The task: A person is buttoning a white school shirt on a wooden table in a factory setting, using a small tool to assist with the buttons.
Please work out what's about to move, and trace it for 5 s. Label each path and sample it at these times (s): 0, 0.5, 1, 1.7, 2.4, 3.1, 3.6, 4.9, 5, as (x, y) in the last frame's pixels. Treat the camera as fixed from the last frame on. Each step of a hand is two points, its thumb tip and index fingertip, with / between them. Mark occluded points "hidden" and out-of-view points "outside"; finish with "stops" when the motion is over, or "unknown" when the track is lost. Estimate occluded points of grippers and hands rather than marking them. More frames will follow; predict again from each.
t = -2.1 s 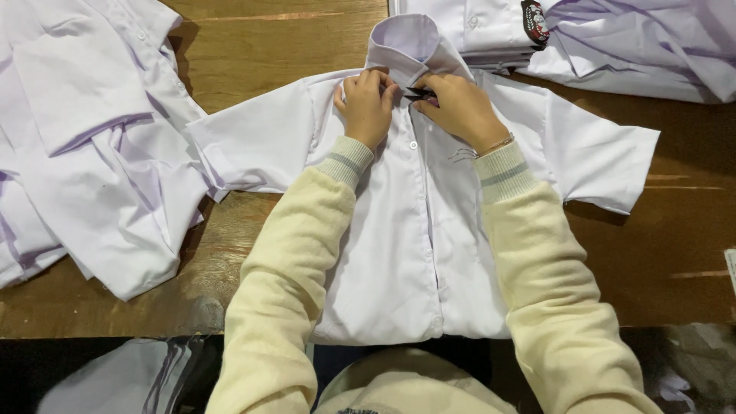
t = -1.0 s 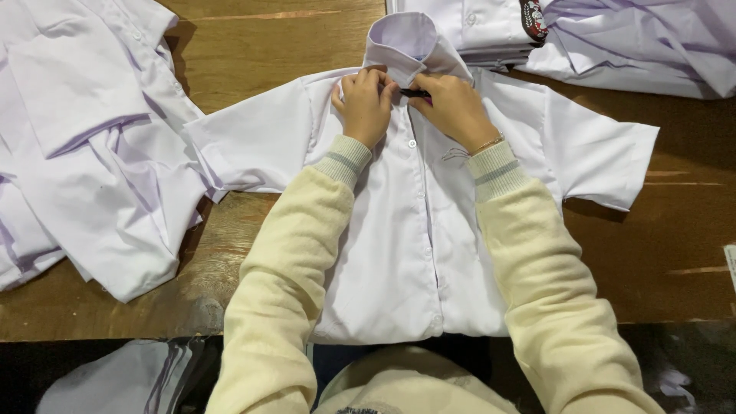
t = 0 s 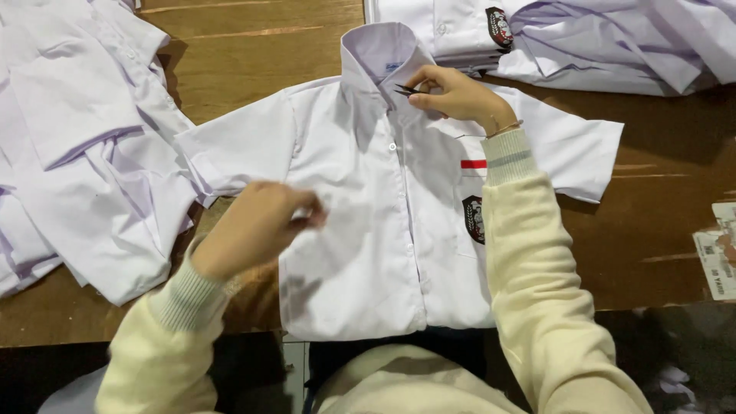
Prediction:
black and pink thread snips: (415, 91) (427, 85) (431, 84) (412, 102) (413, 99) (397, 103) (417, 94) (402, 100) (408, 99)
left hand: (318, 219)/(311, 217) (208, 354)/(206, 349) (283, 259)/(279, 254) (384, 89)/(366, 90) (360, 86)/(361, 83) (368, 84)/(370, 90) (367, 84)/(369, 91) (379, 106)/(375, 108) (378, 106)/(375, 104)
right hand: (411, 99)/(407, 92) (419, 93)/(418, 84) (422, 94)/(424, 87) (400, 121)/(417, 106) (398, 120)/(416, 100) (378, 117)/(390, 105) (390, 100)/(404, 93) stops

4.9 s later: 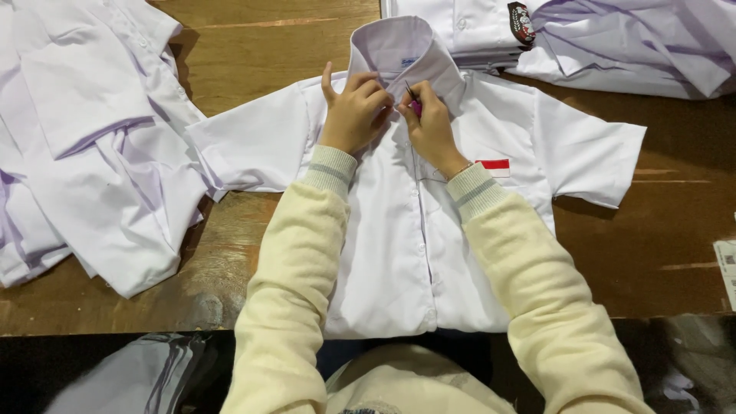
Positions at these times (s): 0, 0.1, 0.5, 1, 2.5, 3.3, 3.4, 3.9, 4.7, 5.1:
black and pink thread snips: (414, 101) (420, 100) (424, 103) (408, 110) (414, 98) (417, 101) (409, 113) (400, 124) (398, 101) (403, 97)
left hand: (390, 106)/(386, 108) (388, 107)/(385, 105) (386, 99)/(381, 98) (384, 93)/(379, 95) (356, 81)/(350, 83) (252, 271)/(226, 267) (300, 204)/(302, 197) (374, 110)/(362, 76) (373, 119)/(367, 81) (375, 118)/(368, 77)
right hand: (400, 103)/(410, 101) (400, 99)/(412, 98) (409, 101)/(411, 98) (395, 117)/(398, 106) (401, 100)/(404, 88) (394, 107)/(404, 94) (387, 117)/(396, 108) (380, 131)/(388, 117) (377, 104)/(381, 99) (387, 96)/(388, 96)

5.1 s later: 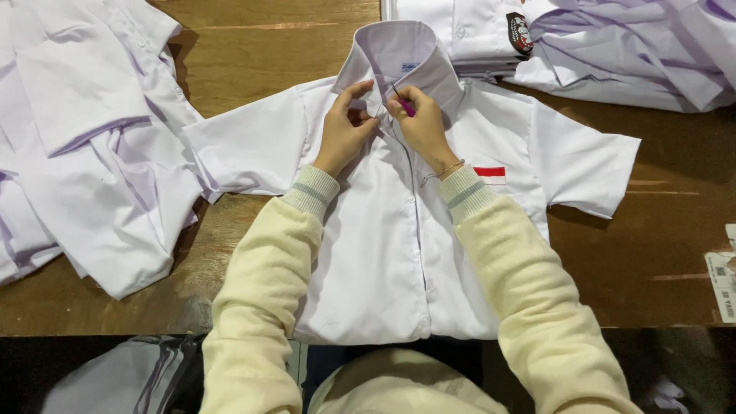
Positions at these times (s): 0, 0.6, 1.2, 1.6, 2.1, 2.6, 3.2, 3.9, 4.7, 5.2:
black and pink thread snips: (405, 103) (405, 106) (400, 113) (403, 113) (413, 104) (394, 119) (387, 132) (397, 111) stops
left hand: (376, 123)/(371, 83) (378, 122)/(370, 84) (381, 116)/(368, 78) (380, 116)/(367, 77) (374, 115)/(356, 71) (374, 116)/(355, 71) (368, 116)/(355, 72) (370, 108)/(353, 71) (373, 111)/(359, 71) (373, 111)/(359, 71)
right hand: (389, 103)/(390, 103) (387, 103)/(388, 102) (378, 114)/(387, 112) (386, 107)/(391, 110) (394, 99)/(396, 109) (374, 128)/(387, 117) (373, 138)/(390, 131) (382, 110)/(389, 101) (377, 107)/(385, 103) (379, 105)/(387, 104)

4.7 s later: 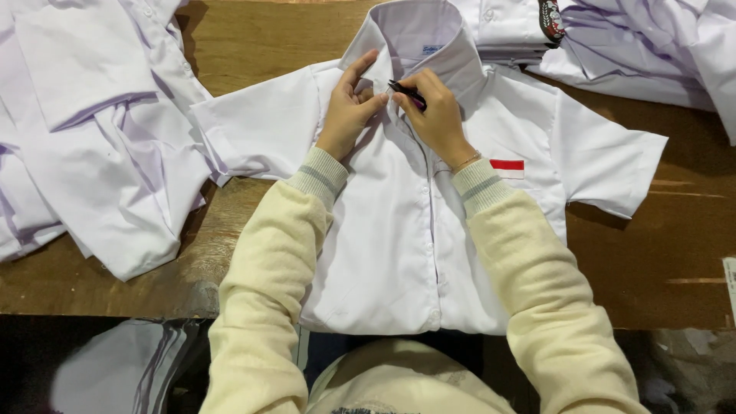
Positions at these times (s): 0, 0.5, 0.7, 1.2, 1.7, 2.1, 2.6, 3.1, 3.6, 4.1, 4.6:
black and pink thread snips: (409, 94) (411, 95) (421, 86) (432, 78) (418, 92) (427, 96) (550, 177) (537, 226) (448, 270) (492, 258) (477, 286)
left hand: (389, 96)/(376, 52) (389, 96)/(376, 52) (389, 99)/(376, 51) (393, 101)/(376, 50) (395, 95)/(374, 49) (372, 82)/(372, 50) (372, 99)/(365, 47) (399, 111)/(393, 77) (406, 120)/(404, 77) (388, 100)/(400, 85) (426, 49)/(410, 56)
right hand: (394, 92)/(402, 88) (396, 89)/(404, 89) (407, 81)/(415, 76) (421, 72)/(422, 66) (393, 93)/(397, 92) (411, 95)/(414, 121) (538, 187)/(544, 173) (513, 226)/(521, 221) (436, 271)/(451, 270) (470, 257)/(489, 274) (462, 281)/(478, 288)

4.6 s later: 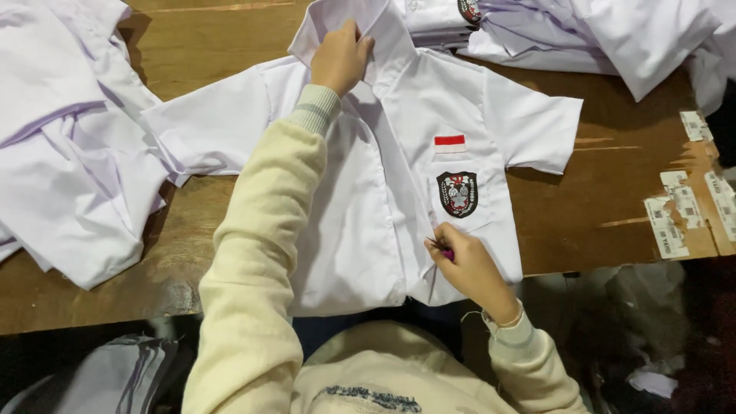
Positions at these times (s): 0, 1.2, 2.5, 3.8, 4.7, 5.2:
black and pink thread snips: (443, 248) (475, 273) (559, 206) (567, 201) stops
left hand: (370, 37)/(357, 45) (371, 53)/(370, 32) (306, 35)/(302, 16) (323, 52)/(324, 31) (349, 49)/(333, 53) (339, 41)/(330, 53)
right hand: (428, 245)/(443, 249) (454, 270)/(463, 235) (545, 211)/(563, 199) (379, 36)/(412, 24) (420, 63)/(426, 58) (418, 55)/(417, 64)

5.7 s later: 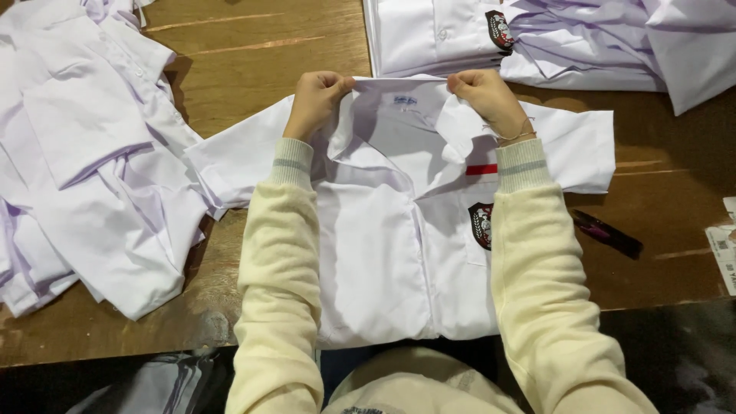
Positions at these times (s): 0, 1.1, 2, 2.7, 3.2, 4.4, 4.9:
left hand: (359, 77)/(348, 94) (338, 75)/(333, 93) (390, 122)/(385, 93) (384, 92)/(375, 92) (409, 104)/(406, 85) (408, 61)/(406, 66) (415, 88)/(415, 82)
right hand: (445, 76)/(457, 100) (459, 87)/(460, 107) (450, 135)/(450, 85) (441, 90)/(447, 83) (455, 99)/(459, 87) (492, 93)/(488, 88) (450, 95)/(463, 113)

